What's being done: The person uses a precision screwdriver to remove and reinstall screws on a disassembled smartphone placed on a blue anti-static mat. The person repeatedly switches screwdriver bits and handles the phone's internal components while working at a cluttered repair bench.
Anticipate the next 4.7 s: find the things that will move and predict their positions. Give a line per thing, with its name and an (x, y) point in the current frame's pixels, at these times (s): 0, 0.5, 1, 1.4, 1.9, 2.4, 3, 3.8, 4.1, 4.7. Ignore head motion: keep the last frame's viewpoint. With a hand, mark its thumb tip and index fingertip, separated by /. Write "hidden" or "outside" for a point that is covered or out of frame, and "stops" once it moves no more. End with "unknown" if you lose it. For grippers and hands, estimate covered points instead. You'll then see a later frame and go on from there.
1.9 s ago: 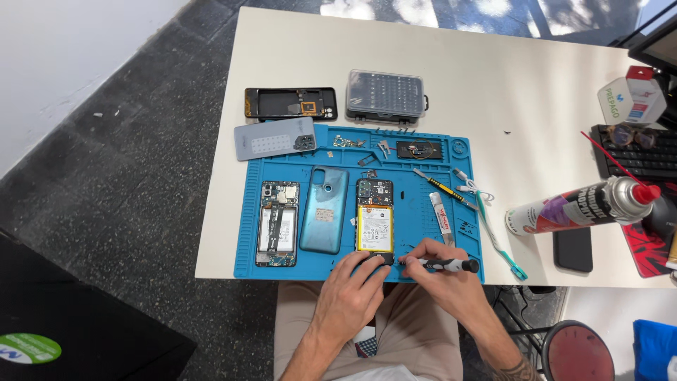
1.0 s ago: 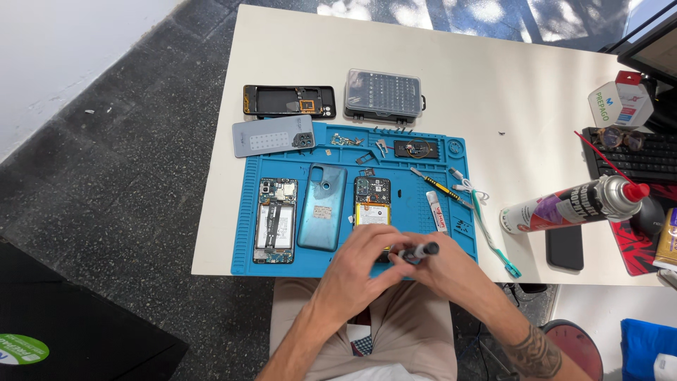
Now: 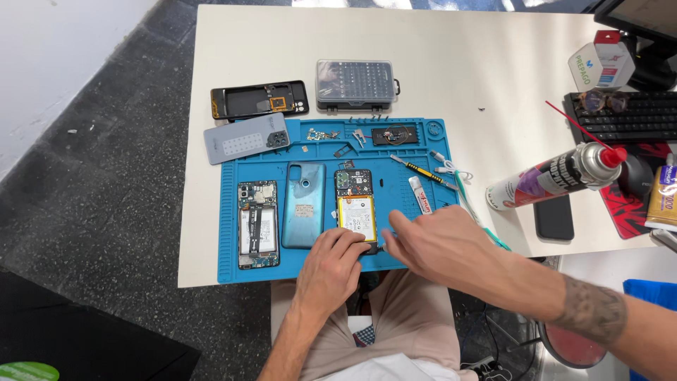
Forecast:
black and grey precision screwdriver: (385, 249) (390, 246) (390, 246) (390, 246) (391, 241) (435, 232) (502, 217) (482, 242) (468, 226) (438, 262)
left hand: (355, 255)/(366, 244) (366, 257)/(366, 248) (366, 255)/(366, 246) (367, 253)/(368, 240) (367, 253)/(366, 239) (369, 252)/(366, 240) (371, 252)/(366, 238) (413, 218)/(403, 217) (398, 226)/(395, 226) (367, 256)/(364, 248)
right hand: (387, 233)/(416, 239) (393, 250)/(404, 235) (383, 242)/(417, 240) (392, 238)/(424, 242) (388, 251)/(403, 236) (388, 243)/(416, 238) (487, 215)/(474, 188) (437, 229)/(440, 233) (428, 223)/(431, 230) (399, 250)/(397, 250)

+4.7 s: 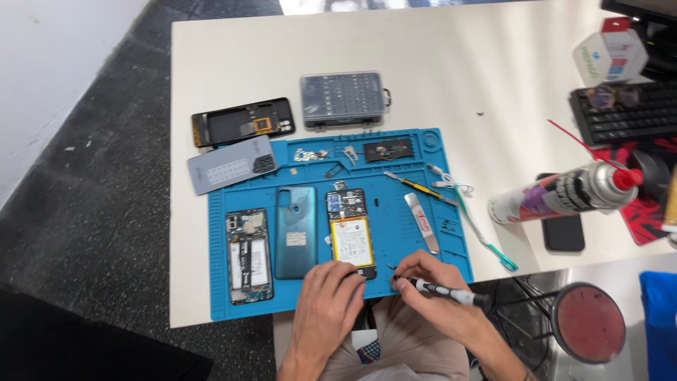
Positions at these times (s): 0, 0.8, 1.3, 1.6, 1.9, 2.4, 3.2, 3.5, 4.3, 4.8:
black and grey precision screwdriver: (440, 291) (425, 285) (425, 283) (426, 283) (425, 280) (418, 273) (388, 266) (383, 267) (379, 272) (388, 265)
left hand: (365, 287)/(361, 278) (358, 289)/(359, 281) (359, 290)/(360, 280) (359, 291)/(359, 281) (357, 290)/(359, 281) (356, 285)/(356, 280) (370, 263)/(373, 256) (356, 272)/(361, 265) (349, 272)/(355, 271) (353, 271)/(354, 272)
right hand: (398, 279)/(397, 278) (386, 276)/(384, 273) (386, 276)/(385, 273) (385, 276)/(383, 273) (386, 275)/(385, 274) (382, 274)/(381, 276) (386, 277)/(402, 266) (386, 271)/(412, 264) (383, 263)/(418, 265) (388, 272)/(401, 258)

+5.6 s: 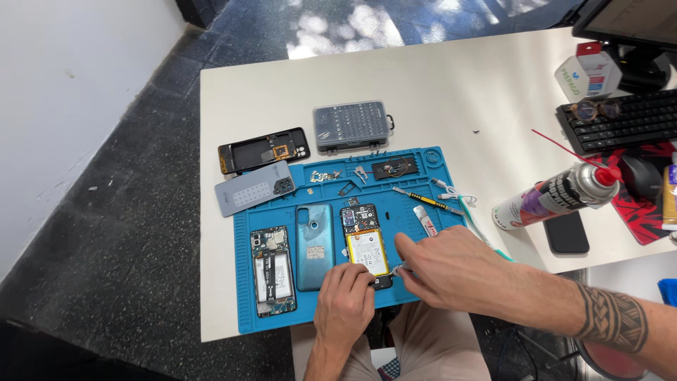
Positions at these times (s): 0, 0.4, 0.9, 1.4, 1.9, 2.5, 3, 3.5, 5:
black and grey precision screwdriver: (399, 269) (496, 231) (469, 251) (485, 261) (454, 280) (451, 282) (452, 284) (451, 287) (402, 280)
left hand: (370, 279)/(369, 280) (396, 254)/(398, 251) (409, 238)/(410, 237) (413, 269)/(417, 254) (387, 293)/(387, 287) (384, 296)/(387, 294) (382, 295)/(385, 293) (381, 295)/(382, 284) (396, 295)/(397, 281)
right hand: (399, 269)/(420, 261) (481, 225)/(477, 216) (436, 243)/(442, 237) (447, 263)/(437, 263) (407, 285)/(413, 288) (406, 287)/(407, 292) (402, 288)/(407, 293) (402, 288)/(407, 294) (378, 300)/(382, 297)

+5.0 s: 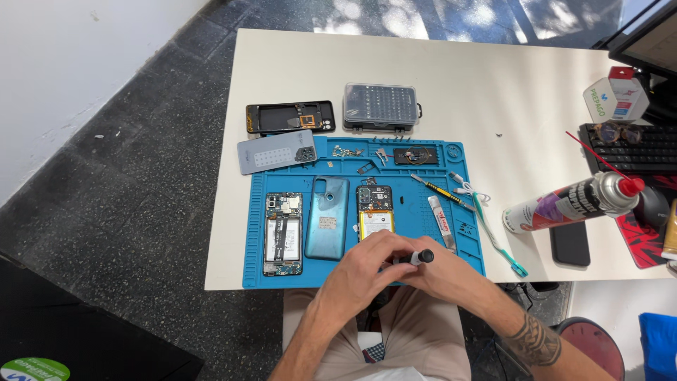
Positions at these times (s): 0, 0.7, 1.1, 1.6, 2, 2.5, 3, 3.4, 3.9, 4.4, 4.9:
black and grey precision screwdriver: (413, 258) hidden hidden hidden hidden (399, 260) (494, 240) (480, 228) (473, 211) (479, 230) (468, 248)
left hand: (411, 266)/(414, 253) (372, 245)/(370, 242) (370, 246)/(366, 251) (368, 247)/(363, 254) (369, 246)/(361, 255) (367, 247)/(360, 256) (369, 246)/(362, 254) (368, 245)/(362, 254) (369, 245)/(361, 256) (423, 268)/(422, 253) (410, 274)/(411, 272)
right hand: (386, 274)/(390, 271) (397, 256)/(429, 261) (393, 260)/(431, 261) (396, 259)/(421, 253) (391, 254)/(425, 255) (401, 267)/(405, 256) (468, 234)/(458, 236) (448, 226)/(451, 240) (447, 217)/(449, 231) (443, 226)/(448, 247) (430, 241)/(431, 262)

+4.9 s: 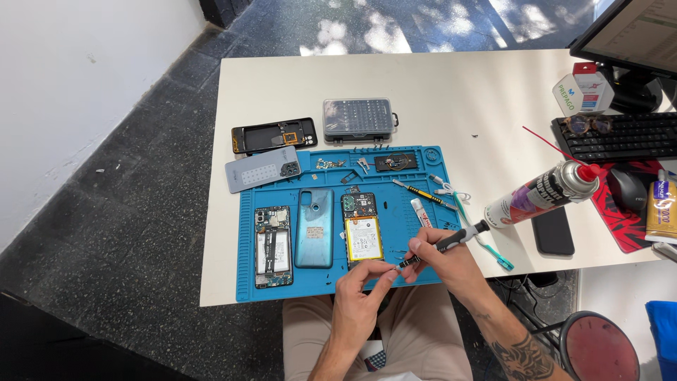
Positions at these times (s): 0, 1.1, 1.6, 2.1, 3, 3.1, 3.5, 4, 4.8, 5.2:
black and grey precision screwdriver: (445, 243) (439, 258) (399, 242) (393, 245) (396, 249) (396, 249) (397, 247) (396, 243) (391, 237) (390, 232)
left hand: (393, 274)/(394, 272) (386, 276)/(384, 258) (331, 266)/(338, 263) (330, 262)/(338, 260) (332, 254)/(342, 252) (332, 255)/(341, 253) (331, 254)/(341, 252) (336, 257)/(345, 254) (337, 274)/(348, 251) (335, 274)/(348, 252)
right hand: (409, 240)/(412, 260) (393, 264)/(401, 271) (371, 255)/(377, 258) (366, 257)/(372, 261) (368, 259)/(374, 263) (377, 263)/(371, 271) (367, 258)/(372, 261) stops

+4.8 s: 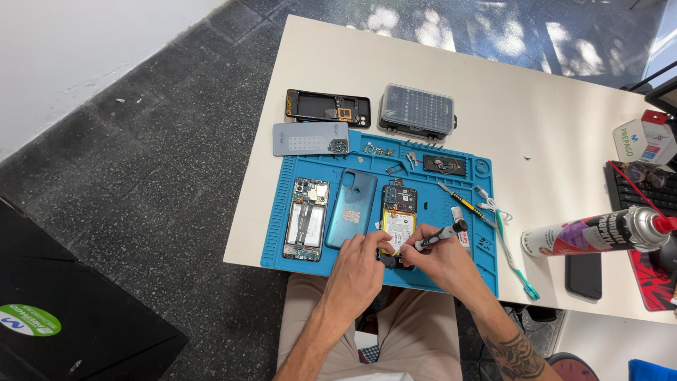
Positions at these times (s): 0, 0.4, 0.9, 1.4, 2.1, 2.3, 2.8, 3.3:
left hand: (370, 262)/(387, 241) (369, 261)/(387, 243) (374, 250)/(390, 243) (439, 251)/(443, 245) (386, 230)/(385, 246) stops
right hand: (405, 252)/(410, 256) (404, 249)/(408, 253) (401, 253)/(407, 258) (435, 268)/(433, 215) (422, 243)/(440, 250) (426, 238)/(445, 250) (427, 241)/(445, 253) (423, 246)/(438, 247)

